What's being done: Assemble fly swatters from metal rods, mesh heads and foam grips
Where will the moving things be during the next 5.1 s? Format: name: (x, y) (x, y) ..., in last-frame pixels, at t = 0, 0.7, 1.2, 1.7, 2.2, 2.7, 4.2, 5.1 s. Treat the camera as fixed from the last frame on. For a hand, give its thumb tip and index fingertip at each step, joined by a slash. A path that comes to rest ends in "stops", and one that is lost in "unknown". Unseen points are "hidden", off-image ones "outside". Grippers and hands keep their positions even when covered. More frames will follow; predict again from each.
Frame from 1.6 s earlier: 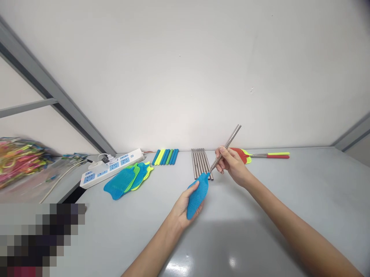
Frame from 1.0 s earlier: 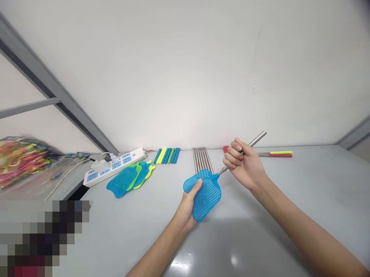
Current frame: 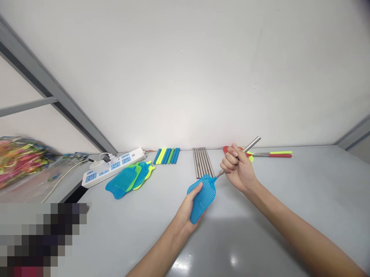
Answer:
blue mesh swatter head: (203, 198) (203, 198) (199, 197) (199, 193) (239, 231) (249, 231) (305, 120) (310, 115)
telescopic metal rod: (239, 157) (242, 154) (239, 155) (239, 155) (213, 175) (207, 168) (234, 143) (233, 149)
blue foam grip: (176, 155) (176, 155) (176, 155) (176, 155) (176, 155) (176, 155) (183, 165) (200, 169)
left hand: (203, 185)/(206, 184) (202, 182)/(206, 181) (199, 183)/(198, 179) (188, 179)/(194, 177) (181, 170)/(181, 166) (187, 174)/(183, 167) (175, 168)/(178, 166) (195, 177)/(199, 176)
right hand: (235, 145)/(236, 158) (229, 148)/(230, 162) (229, 148)/(229, 160) (225, 150)/(227, 159) (210, 164)/(205, 172) (212, 168)/(203, 157) (241, 138)/(228, 143) (235, 143)/(226, 150)

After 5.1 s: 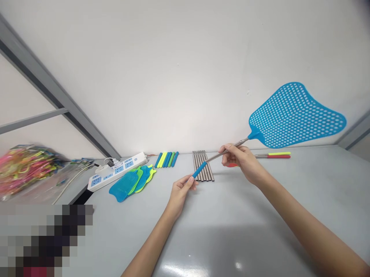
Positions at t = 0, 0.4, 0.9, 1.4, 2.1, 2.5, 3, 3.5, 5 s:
blue mesh swatter head: (294, 117) (287, 121) (239, 125) (241, 130) (221, 141) (219, 141) (226, 138) (242, 134) (232, 141)
telescopic metal rod: (227, 151) (229, 155) (220, 162) (223, 167) (215, 185) (214, 187) (217, 184) (221, 177) (219, 181)
blue foam grip: (198, 171) (200, 175) (207, 188) (211, 194) (214, 214) (214, 216) (215, 214) (213, 205) (213, 209)
left hand: (193, 179)/(198, 177) (195, 180)/(200, 178) (210, 194)/(213, 196) (215, 197)/(217, 200) (225, 209)/(218, 228) (224, 210)/(220, 231) (224, 208)/(220, 225) (216, 202)/(221, 213) (213, 199)/(216, 216)
right hand: (229, 145)/(221, 152) (233, 141)/(225, 156) (214, 157)/(212, 173) (223, 146)/(220, 154) (209, 157)/(219, 172) (207, 162)/(217, 177) (210, 158)/(220, 176) (221, 146)/(228, 168) (215, 154)/(218, 171)

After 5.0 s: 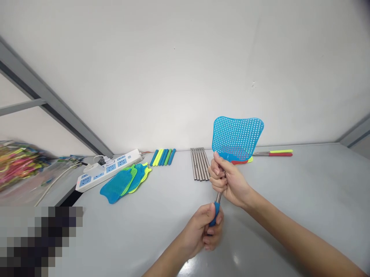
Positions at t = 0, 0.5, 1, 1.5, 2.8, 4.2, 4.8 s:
blue mesh swatter head: (236, 138) (281, 123) (311, 116) (297, 123) (282, 130) (246, 140) (239, 145)
telescopic metal rod: (222, 185) (241, 171) (258, 162) (249, 164) (239, 165) (225, 186) (221, 186)
blue foam grip: (214, 215) (218, 200) (230, 191) (222, 190) (215, 189) (213, 219) (211, 216)
left hand: (213, 203)/(217, 222) (213, 198)/(217, 216) (215, 201)/(218, 218) (210, 195)/(213, 212) (204, 195)/(205, 209) (215, 201)/(223, 217) (208, 199)/(215, 221)
right hand: (217, 154)/(220, 173) (245, 135)/(253, 155) (266, 126)/(274, 144) (255, 133)/(263, 148) (247, 136)/(253, 149) (227, 148)/(230, 166) (217, 155)/(224, 172)

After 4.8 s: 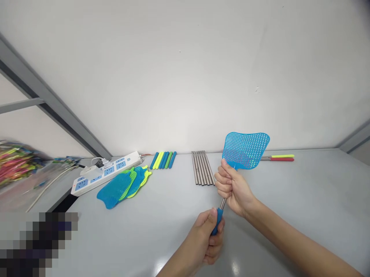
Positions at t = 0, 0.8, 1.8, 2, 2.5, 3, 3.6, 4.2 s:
blue mesh swatter head: (245, 150) (253, 153) (241, 146) (247, 149) (246, 155) (233, 156) (241, 154) (244, 151)
telescopic metal rod: (226, 192) (226, 192) (226, 189) (224, 189) (224, 201) (223, 203) (222, 196) (222, 188)
blue foam grip: (216, 225) (215, 218) (216, 214) (209, 210) (214, 229) (217, 236) (207, 236) (208, 222)
left hand: (212, 206)/(220, 229) (214, 205)/(216, 227) (219, 207)/(220, 222) (216, 207)/(213, 221) (230, 220)/(214, 233) (234, 239)/(220, 241) (218, 212)/(210, 232) (215, 199)/(221, 213)
right hand: (222, 160)/(229, 178) (229, 163)/(232, 184) (218, 165)/(228, 178) (219, 165)/(229, 182) (217, 171)/(229, 193) (212, 175)/(225, 196) (215, 170)/(228, 189) (220, 166)/(223, 177)

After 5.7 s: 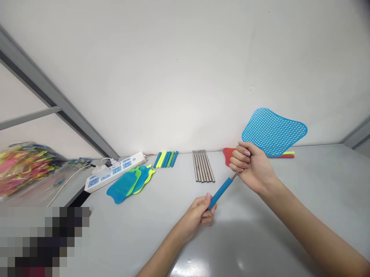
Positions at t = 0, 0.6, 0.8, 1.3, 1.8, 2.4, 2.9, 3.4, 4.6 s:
blue mesh swatter head: (272, 132) (264, 136) (245, 137) (211, 146) (209, 161) (219, 154) (213, 161) (188, 189) (182, 201)
telescopic metal rod: (239, 169) (236, 170) (232, 174) (216, 175) (218, 187) (234, 176) (243, 177) (225, 189) (221, 203)
blue foam grip: (220, 194) (217, 197) (221, 210) (220, 215) (226, 220) (255, 205) (277, 196) (253, 190) (255, 207)
left hand: (210, 193)/(213, 213) (211, 197)/(213, 219) (219, 208)/(227, 224) (224, 215)/(226, 217) (229, 217)/(226, 225) (214, 194)/(221, 204) (213, 196)/(222, 198) (205, 191)/(215, 196) (208, 197)/(208, 215)
right hand: (241, 143)/(252, 155) (235, 146)/(246, 157) (225, 152)/(232, 162) (219, 168)/(210, 170) (216, 191)/(212, 186) (233, 178)/(229, 168) (253, 175)/(239, 168) (230, 183)/(222, 186) (212, 197)/(220, 213)

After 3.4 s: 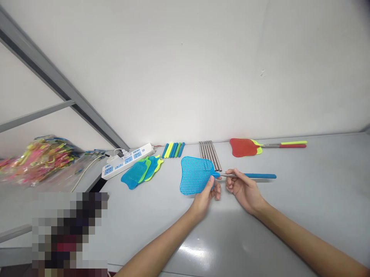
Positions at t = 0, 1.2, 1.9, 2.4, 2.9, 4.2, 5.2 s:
blue mesh swatter head: (196, 175) (190, 186) (192, 187) (189, 183) (186, 180) (181, 195) (176, 183)
telescopic metal rod: (232, 175) (228, 187) (231, 185) (230, 183) (227, 183) (225, 189) (222, 180)
blue foam grip: (261, 176) (262, 191) (265, 187) (268, 185) (267, 187) (264, 186) (265, 180)
left hand: (212, 177)/(222, 182) (215, 182)/(215, 199) (217, 181)/(217, 196) (213, 178)/(211, 192) (209, 176)/(208, 190) (217, 182)/(213, 200) (210, 175)/(205, 188)
right hand: (237, 170)/(229, 173) (219, 182)/(227, 197) (221, 183)/(229, 196) (223, 179)/(232, 191) (223, 178)/(230, 191) (219, 185)/(230, 199) (223, 177)/(232, 189)

